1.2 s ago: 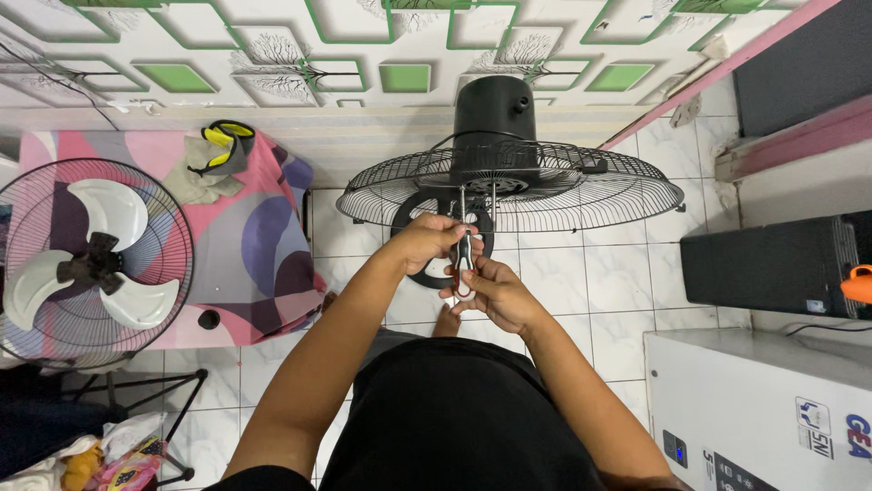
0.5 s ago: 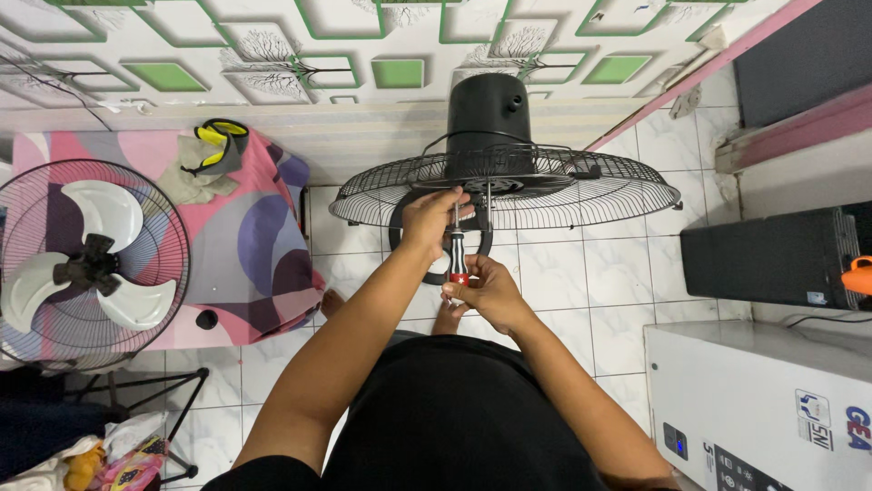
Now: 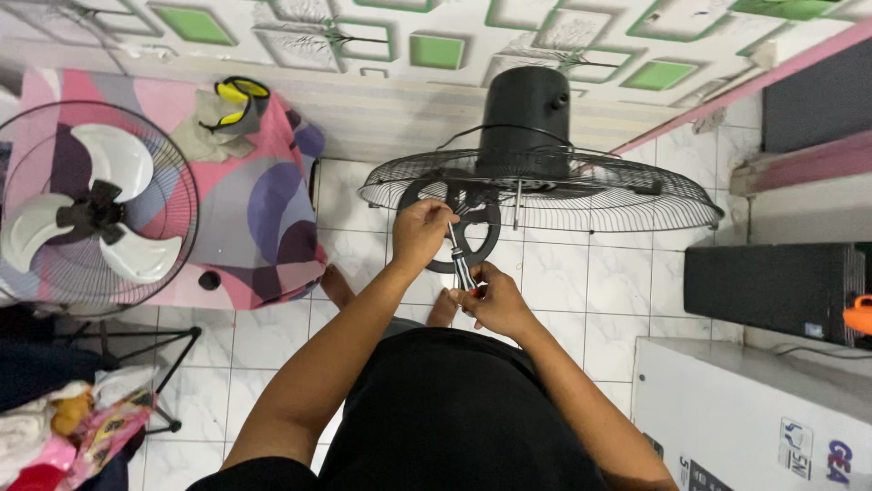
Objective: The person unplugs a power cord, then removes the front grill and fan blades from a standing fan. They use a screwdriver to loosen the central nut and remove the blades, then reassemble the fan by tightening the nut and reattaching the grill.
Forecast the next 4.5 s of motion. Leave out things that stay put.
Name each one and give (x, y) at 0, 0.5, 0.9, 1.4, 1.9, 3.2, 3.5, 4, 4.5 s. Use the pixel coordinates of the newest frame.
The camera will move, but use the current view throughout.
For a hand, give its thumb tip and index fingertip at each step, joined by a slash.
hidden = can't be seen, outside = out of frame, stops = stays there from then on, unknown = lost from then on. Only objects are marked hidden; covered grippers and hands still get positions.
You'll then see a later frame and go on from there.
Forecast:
screwdriver with black, silver and red handle: (461, 265) (391, 272) (318, 268) (297, 251) (302, 246) (503, 282) (522, 279) (491, 253) (492, 252)
small metal screw: (448, 217) (344, 243) hidden hidden hidden (222, 252) stops
left hand: (446, 211)/(451, 214) (352, 242)/(359, 244) (279, 247)/(284, 245) (213, 255)/(212, 254) (220, 254)/(218, 253) (478, 237)/(482, 233) (480, 230)/(484, 226) (490, 218)/(492, 214) (496, 222)/(494, 214)
right hand: (452, 293)/(468, 283) (397, 302)/(408, 275) (325, 290)/(334, 263) (297, 274)/(313, 257) (299, 268)/(317, 253) (502, 304)/(489, 304) (520, 290)/(505, 289) (493, 261)/(478, 262) (494, 259)/(479, 259)

